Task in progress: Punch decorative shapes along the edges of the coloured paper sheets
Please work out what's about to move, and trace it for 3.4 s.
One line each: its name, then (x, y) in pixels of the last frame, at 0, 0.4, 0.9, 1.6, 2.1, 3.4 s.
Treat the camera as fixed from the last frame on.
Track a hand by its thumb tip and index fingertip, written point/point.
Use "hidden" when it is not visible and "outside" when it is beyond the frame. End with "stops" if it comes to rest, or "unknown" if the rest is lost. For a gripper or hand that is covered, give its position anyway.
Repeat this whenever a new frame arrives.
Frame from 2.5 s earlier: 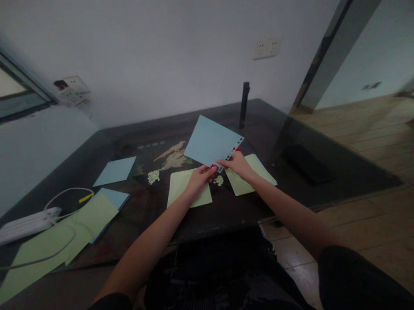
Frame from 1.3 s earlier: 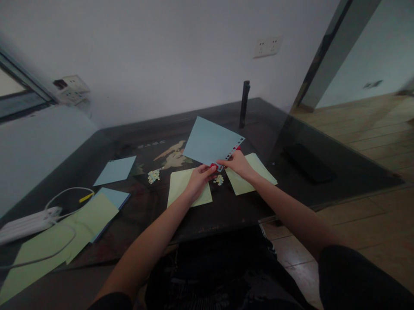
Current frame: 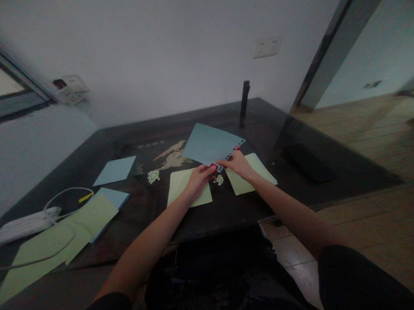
light blue perforated paper sheet: (212, 145) (212, 147) (211, 146) (212, 145) (211, 143) (221, 133)
left hand: (216, 167)/(216, 167) (216, 167)/(216, 167) (217, 167)/(217, 166) (217, 167)/(216, 166) (216, 167)/(217, 165) (217, 177)/(220, 164)
right hand: (217, 162)/(220, 163) (216, 163)/(220, 162) (216, 163)/(220, 162) (216, 162)/(220, 162) (217, 162)/(218, 160) (222, 154)/(225, 155)

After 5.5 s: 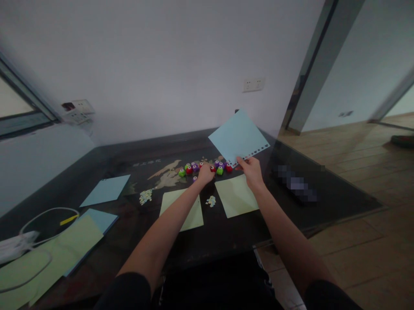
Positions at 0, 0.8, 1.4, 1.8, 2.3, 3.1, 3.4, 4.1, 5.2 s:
light blue perforated paper sheet: (239, 138) (222, 151) (217, 171) (232, 182) (240, 190) (240, 195) stops
red craft punch: (213, 169) (202, 167) stops
left hand: (214, 174)/(216, 170) (190, 158)/(196, 159) (205, 179)/(202, 175) (218, 189)/(212, 174) (218, 195)/(221, 188) (217, 195)/(218, 187) (217, 195)/(219, 188) (235, 217)/(240, 204) (175, 194)/(175, 186)
right hand: (235, 157)/(236, 159) (229, 164)/(229, 162) (232, 169)/(233, 167) (242, 169)/(243, 165) (248, 176)/(248, 172) (247, 181)/(246, 176) (249, 179)/(250, 174) (226, 181)/(225, 179) (193, 194)/(193, 187)

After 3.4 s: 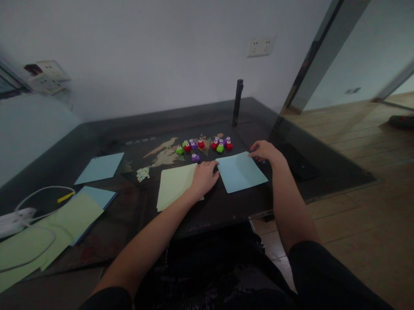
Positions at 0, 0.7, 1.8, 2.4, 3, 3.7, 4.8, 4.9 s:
light green perforated paper sheet: (179, 187) (179, 187) (179, 187) (179, 187) (178, 186) (173, 176) (179, 157) (179, 157)
left hand: (217, 172)/(219, 165) (235, 192)/(240, 180) (173, 171)/(173, 164) (180, 179)/(178, 167) (177, 176)/(177, 167) (165, 162)/(165, 162) (178, 176)/(181, 167) (178, 176)/(182, 169)
right hand: (250, 156)/(251, 151) (226, 158)/(225, 156) (193, 171)/(192, 164) (192, 174)/(192, 165) (193, 170)/(195, 169) (189, 169)/(197, 170) (197, 150)/(198, 154) (197, 150)/(198, 153)

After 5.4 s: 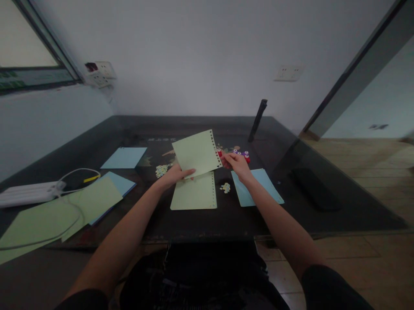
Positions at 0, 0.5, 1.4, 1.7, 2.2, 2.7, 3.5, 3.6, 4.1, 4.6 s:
light green perforated paper sheet: (197, 154) (187, 150) (194, 151) (199, 154) (201, 155) (203, 156) stops
purple craft punch: hidden (212, 164) (225, 164) (229, 170) stops
left hand: (195, 171)/(194, 170) (193, 163)/(192, 167) (197, 167)/(197, 168) (201, 170)/(201, 173) (203, 172)/(203, 175) (204, 173)/(204, 176) (205, 176)/(205, 180) stops
right hand: (223, 154)/(221, 160) (213, 165)/(213, 160) (221, 166)/(223, 160) (225, 172)/(225, 166) (226, 171)/(227, 168) stops

